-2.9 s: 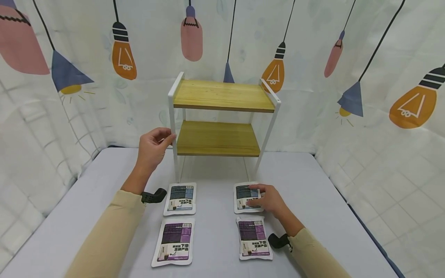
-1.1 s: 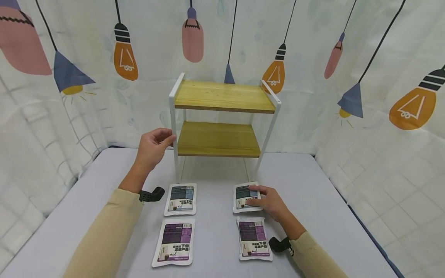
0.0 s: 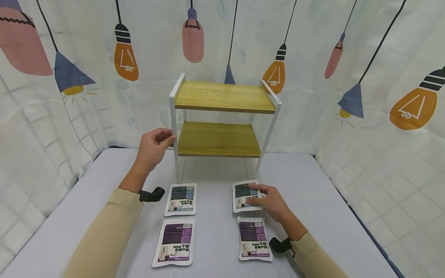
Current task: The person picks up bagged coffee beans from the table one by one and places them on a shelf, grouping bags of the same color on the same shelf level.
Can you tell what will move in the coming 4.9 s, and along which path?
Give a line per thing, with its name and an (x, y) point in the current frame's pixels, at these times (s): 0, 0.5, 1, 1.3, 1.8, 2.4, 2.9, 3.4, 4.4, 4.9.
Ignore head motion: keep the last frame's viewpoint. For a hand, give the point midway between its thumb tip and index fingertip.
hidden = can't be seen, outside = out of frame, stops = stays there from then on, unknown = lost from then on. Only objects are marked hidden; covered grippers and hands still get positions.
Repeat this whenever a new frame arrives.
white coffee bag with teal label: (247, 196) (245, 195) (245, 192) (246, 191) (246, 187) (246, 185) (247, 180) (247, 176) (248, 168) (249, 164)
right hand: (241, 196) (241, 194) (241, 191) (242, 189) (242, 185) (242, 183) (243, 178) (244, 174) (246, 166) (246, 162)

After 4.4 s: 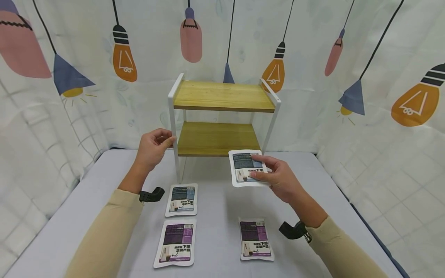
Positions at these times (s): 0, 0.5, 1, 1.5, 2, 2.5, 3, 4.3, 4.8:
white coffee bag with teal label: (248, 168) (249, 164) (249, 159) (250, 153) (251, 147) (254, 140) (255, 134) (255, 119) (255, 117)
right hand: (245, 166) (246, 162) (246, 157) (247, 151) (249, 144) (252, 136) (254, 129) (254, 114) (253, 110)

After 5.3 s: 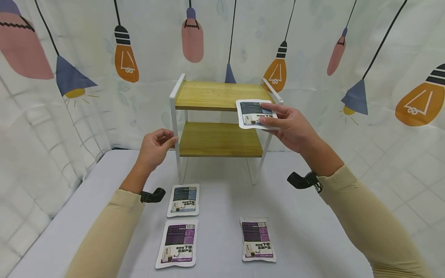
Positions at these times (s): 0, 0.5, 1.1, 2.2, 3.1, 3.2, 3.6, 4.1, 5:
white coffee bag with teal label: (257, 114) (256, 113) (257, 112) (256, 111) (255, 108) (255, 108) (255, 107) (255, 106) (254, 103)

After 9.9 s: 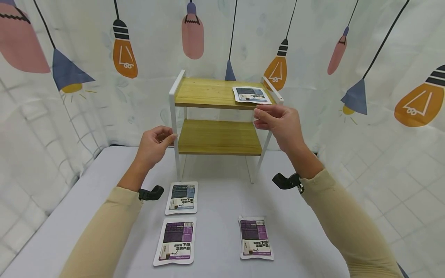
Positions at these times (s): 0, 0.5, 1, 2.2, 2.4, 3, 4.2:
right hand: (250, 108) (246, 122) (233, 142) (201, 174) (197, 175) (189, 182) (178, 192)

